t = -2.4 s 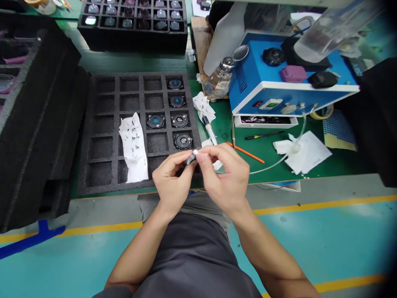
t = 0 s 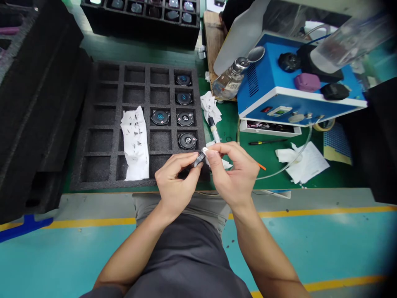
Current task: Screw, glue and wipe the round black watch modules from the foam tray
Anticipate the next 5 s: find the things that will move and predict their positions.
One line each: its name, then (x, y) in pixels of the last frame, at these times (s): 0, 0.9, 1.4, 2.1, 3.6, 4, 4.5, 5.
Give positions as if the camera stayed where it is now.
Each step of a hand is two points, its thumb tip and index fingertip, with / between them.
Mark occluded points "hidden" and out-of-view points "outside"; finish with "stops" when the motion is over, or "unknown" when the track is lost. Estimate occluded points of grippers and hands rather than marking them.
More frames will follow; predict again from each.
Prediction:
small white wipe: (205, 151) (190, 161) (213, 149) (208, 154) hidden hidden (202, 153) (204, 157)
left hand: (201, 164)/(202, 157) (202, 161)/(192, 166) (203, 164)/(194, 165) (201, 163)/(200, 156) (204, 164)/(198, 159) (202, 163)/(188, 160) (201, 163)/(193, 163) (202, 163)/(194, 165)
right hand: (211, 152)/(208, 154) (198, 160)/(192, 161) (213, 149)/(210, 152) (210, 157)/(205, 157) (215, 154)/(213, 169) (224, 156)/(220, 159) (209, 153)/(205, 157) (209, 157)/(204, 160)

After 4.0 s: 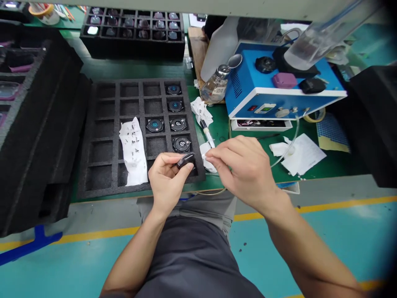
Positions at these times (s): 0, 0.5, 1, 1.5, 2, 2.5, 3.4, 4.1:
left hand: (194, 164)/(181, 162) (194, 164)/(186, 164) (194, 164)/(186, 166) (192, 164)/(188, 166) (192, 164)/(186, 166) (194, 164)/(190, 165) (194, 165)/(185, 165) (198, 167)/(189, 160)
right hand: (212, 156)/(209, 159) (199, 154)/(196, 158) (198, 158)/(195, 161) (197, 157)/(194, 157) (197, 153)/(193, 158) (199, 152)/(195, 156) (197, 156)/(190, 159) (196, 158)/(188, 162)

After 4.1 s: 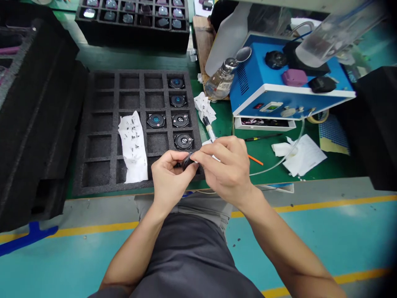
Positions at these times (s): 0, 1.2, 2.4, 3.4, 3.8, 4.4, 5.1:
small white wipe: hidden (216, 138) (211, 152) (192, 159) (189, 157) (191, 159) (211, 156)
orange stick tool: (254, 160) hidden hidden (242, 140) (234, 142) (218, 160) (219, 156)
left hand: (201, 166)/(192, 158) (196, 165)/(190, 154) (187, 159)/(182, 142) (199, 161)/(186, 146) (198, 159)/(185, 144) (196, 164)/(185, 143) (193, 159)/(183, 145)
right hand: (200, 157)/(190, 160) (216, 138)/(212, 140) (210, 153)/(210, 153) (251, 140)/(248, 142) (245, 147)/(240, 148) (228, 165)/(215, 165) (231, 165)/(213, 153)

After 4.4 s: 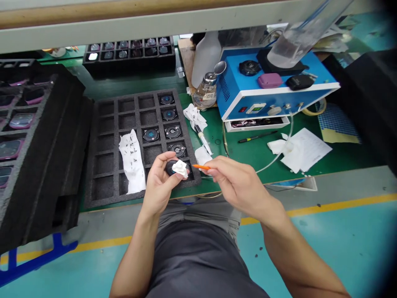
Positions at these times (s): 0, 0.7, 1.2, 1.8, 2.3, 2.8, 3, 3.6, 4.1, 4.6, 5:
small white wipe: (181, 168) (200, 163) (190, 173) (189, 173) (193, 179) (191, 171) (190, 169) (190, 174) (192, 164) (186, 176) (188, 174)
orange stick tool: (202, 167) (193, 165) (179, 170) (180, 172) (181, 174) (181, 176) (181, 177) (181, 179) (176, 171) (174, 178) (172, 179)
left hand: (185, 172)/(175, 155) (182, 168)/(174, 157) (180, 169)/(176, 159) (183, 171)/(177, 154) (175, 167)/(169, 151) (186, 168)/(176, 154) (187, 168)/(179, 156) (178, 163)/(167, 155) (181, 165)/(174, 156) (172, 161)/(163, 158) (171, 160)/(167, 156)
right hand: (211, 171)/(201, 172) (216, 170)/(200, 161) (203, 175)/(187, 168) (203, 175)/(188, 166) (213, 182)/(192, 175) (207, 174)/(190, 165) (204, 173)/(189, 164) (201, 186)/(187, 174) (207, 177)/(192, 165) (199, 190)/(186, 177) (202, 187)/(188, 176)

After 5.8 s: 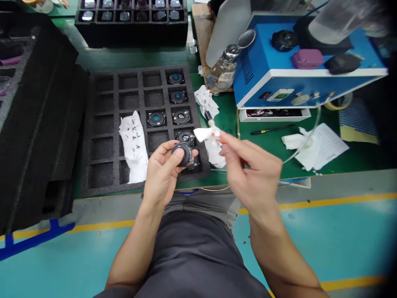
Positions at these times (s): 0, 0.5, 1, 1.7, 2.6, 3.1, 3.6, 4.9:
round black watch module: (182, 155) (181, 146) (176, 140) (183, 150) (185, 152) (186, 154) (185, 153) (176, 149)
small white wipe: (207, 134) (249, 142) stops
orange stick tool: (216, 137) (286, 139) (257, 133) stops
larger crumpled white wipe: (215, 153) (215, 153) (215, 153) (214, 148) (189, 140) (213, 136) (208, 144) (207, 147)
left hand: (186, 149)/(178, 145) (174, 150)/(180, 136) (176, 145)/(179, 133) (179, 154)/(183, 137) unknown
right hand: (229, 149)/(217, 135) (290, 147)/(285, 140) (225, 154)/(222, 147) (223, 143)/(222, 147) (186, 152)/(181, 146) (217, 130)/(213, 133) (214, 142)/(209, 142) (217, 149)/(211, 146)

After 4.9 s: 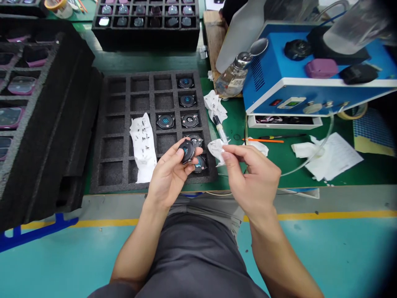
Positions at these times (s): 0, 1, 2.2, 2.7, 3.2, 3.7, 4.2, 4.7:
round black watch module: (187, 151) (191, 156) (198, 154) (201, 158) (201, 159) (197, 155) (203, 159) (204, 159)
larger crumpled white wipe: (217, 151) (191, 139) (206, 146) (204, 145) (206, 152) (221, 147) (220, 144) (220, 144)
left hand: (185, 149)/(189, 140) (190, 153)/(192, 145) (202, 163)/(197, 142) (207, 172)/(199, 143) (209, 173)/(201, 146) (196, 165)/(197, 142) (207, 174)/(202, 147) (207, 176)/(204, 149)
right hand: (228, 154)/(221, 150) (198, 147)/(193, 153) (210, 146)/(206, 151) (208, 150)/(206, 151) (209, 160)/(205, 164) (228, 143)/(223, 146) (210, 158)/(203, 149) (209, 159)/(200, 150)

